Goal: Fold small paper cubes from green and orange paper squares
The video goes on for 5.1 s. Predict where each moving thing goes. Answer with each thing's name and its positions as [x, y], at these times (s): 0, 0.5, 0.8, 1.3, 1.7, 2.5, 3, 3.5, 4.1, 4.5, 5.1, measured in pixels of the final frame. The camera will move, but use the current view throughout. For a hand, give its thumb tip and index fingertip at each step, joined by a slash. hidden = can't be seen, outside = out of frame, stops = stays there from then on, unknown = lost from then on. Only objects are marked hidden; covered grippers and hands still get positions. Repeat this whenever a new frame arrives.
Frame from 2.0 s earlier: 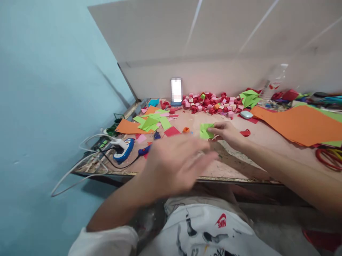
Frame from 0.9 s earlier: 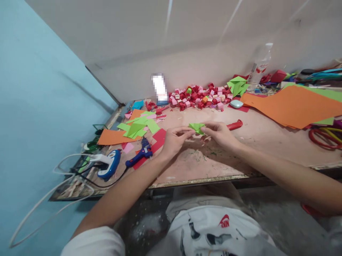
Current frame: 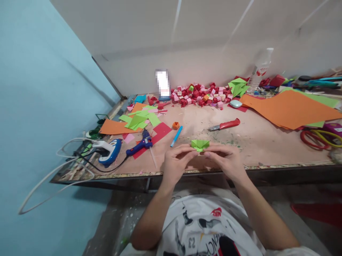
left hand: [198, 153]/[197, 152] [199, 153]/[197, 154] [200, 154]/[194, 153] [201, 152]/[200, 159] [200, 153]/[199, 161] [199, 152]/[199, 159] [199, 153]/[195, 153] [199, 153]/[195, 153] [202, 153]/[198, 152] [199, 151]/[196, 159] [201, 149]/[199, 157]
right hand: [204, 154]/[203, 154] [205, 153]/[206, 155] [205, 153]/[208, 154] [205, 153]/[211, 146] [202, 154]/[207, 163] [202, 155]/[206, 163] [205, 151]/[205, 157] [204, 152]/[206, 158] [201, 154]/[207, 162] [201, 156]/[204, 164] [202, 152]/[204, 159]

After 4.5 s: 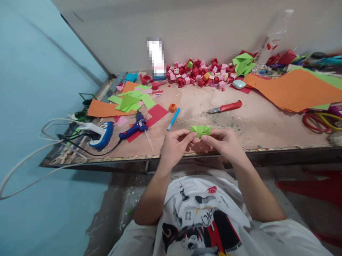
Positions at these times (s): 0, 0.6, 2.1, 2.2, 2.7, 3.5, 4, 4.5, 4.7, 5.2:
small folded green origami paper: [200, 130] [202, 125] [195, 105] [196, 101] [195, 106] [196, 103] [197, 101] [193, 97] [194, 96] [191, 91]
left hand: [198, 133]/[195, 141] [201, 131]/[197, 140] [194, 106]/[191, 101] [194, 110]/[193, 98] [191, 103]/[191, 104] [193, 113]/[192, 109] [196, 105]/[193, 106] [195, 99]/[189, 101] [195, 98]/[188, 101] [192, 94]/[185, 97]
right hand: [200, 138]/[203, 146] [201, 134]/[203, 142] [191, 110]/[192, 113] [192, 108]/[192, 111] [191, 116]/[193, 115] [194, 100]/[192, 102] [193, 104]/[190, 102] [192, 107]/[189, 99] [193, 103]/[190, 99] [196, 99]/[200, 97]

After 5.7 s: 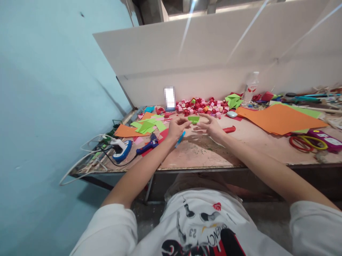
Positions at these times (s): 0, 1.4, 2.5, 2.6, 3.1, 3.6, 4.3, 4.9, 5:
small folded green origami paper: [193, 119] [195, 124] [193, 121] [193, 121] [194, 123] [195, 124] [194, 124] [196, 126] [196, 126]
left hand: [194, 122]/[188, 122] [194, 124]/[193, 127] [194, 121]/[191, 125] [194, 122]/[191, 126] [194, 123]/[190, 127] [194, 125]/[192, 128] [196, 127]/[195, 129] [197, 130]/[195, 134] [197, 130]/[195, 133]
right hand: [196, 125]/[197, 119] [195, 127]/[195, 126] [196, 125]/[200, 124] [196, 125]/[200, 124] [195, 127]/[200, 125] [196, 127]/[198, 129] [195, 126]/[197, 129] [192, 131]/[197, 133] [193, 130]/[198, 133]

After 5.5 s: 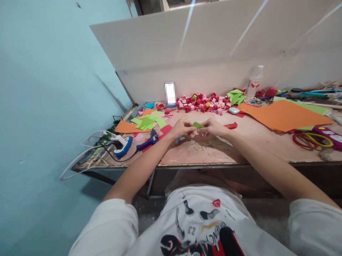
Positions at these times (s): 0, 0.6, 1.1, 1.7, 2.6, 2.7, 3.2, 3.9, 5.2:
left hand: [198, 129]/[194, 132] [197, 126]/[192, 126] [199, 131]/[196, 122] [197, 128]/[195, 127] [193, 126]/[194, 127] [195, 124]/[194, 127] [197, 127]/[194, 129] [191, 122]/[191, 121] [195, 123]/[193, 126]
right hand: [195, 133]/[198, 134] [196, 130]/[198, 132] [195, 129]/[198, 132] [197, 127]/[198, 129] [197, 126]/[197, 129] [197, 126]/[198, 130] [195, 128]/[196, 129] [198, 125]/[196, 123] [193, 124]/[195, 127]

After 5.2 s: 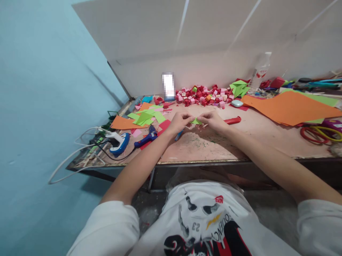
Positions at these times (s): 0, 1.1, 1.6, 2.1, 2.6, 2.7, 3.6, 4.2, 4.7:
small folded green origami paper: [196, 122] [197, 113] [196, 114] [196, 118] [197, 117] [197, 117] [196, 121] stops
left hand: [196, 118]/[193, 121] [196, 117]/[196, 114] [196, 115]/[195, 115] [198, 118]/[196, 118] [196, 117]/[194, 114] [196, 117]/[194, 114] [197, 117]/[196, 121] stops
right hand: [194, 119]/[196, 123] [197, 115]/[195, 117] [198, 117]/[197, 117] [198, 118]/[199, 120] [200, 119]/[200, 118] [201, 119]/[200, 117] [196, 122]/[196, 121] [196, 122]/[197, 124] [195, 123]/[197, 126]

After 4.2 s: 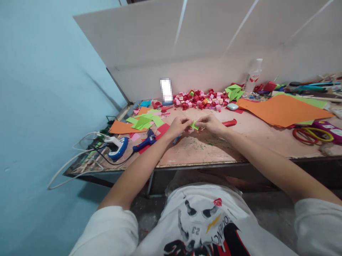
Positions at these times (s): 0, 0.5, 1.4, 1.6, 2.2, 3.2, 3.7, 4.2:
small folded green origami paper: [194, 126] [195, 124] [195, 124] [194, 121] [196, 119] stops
right hand: [194, 125]/[196, 127] [193, 125]/[196, 128] [193, 127]/[195, 126] [195, 124]/[197, 125] [199, 119]/[200, 119] stops

